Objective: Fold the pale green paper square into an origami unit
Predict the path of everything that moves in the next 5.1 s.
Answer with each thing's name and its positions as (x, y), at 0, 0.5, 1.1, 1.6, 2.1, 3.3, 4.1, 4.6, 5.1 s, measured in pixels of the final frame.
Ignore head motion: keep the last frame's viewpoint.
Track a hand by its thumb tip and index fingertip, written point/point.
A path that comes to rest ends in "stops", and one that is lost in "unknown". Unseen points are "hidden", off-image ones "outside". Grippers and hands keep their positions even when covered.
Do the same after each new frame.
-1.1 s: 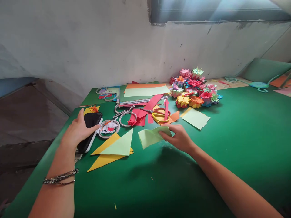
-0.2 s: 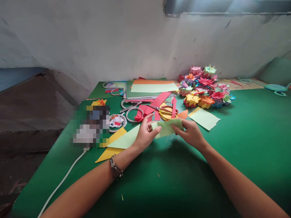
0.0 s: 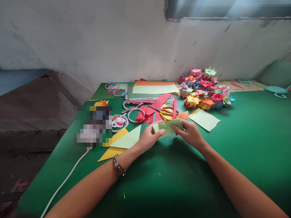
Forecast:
left hand: (165, 129)/(165, 123) (163, 130)/(166, 128) (166, 131)/(166, 130) (165, 128)/(166, 130) (164, 125)/(164, 127) (164, 125)/(162, 127) (161, 122)/(162, 129) (166, 129)/(163, 129) (166, 130)/(164, 129)

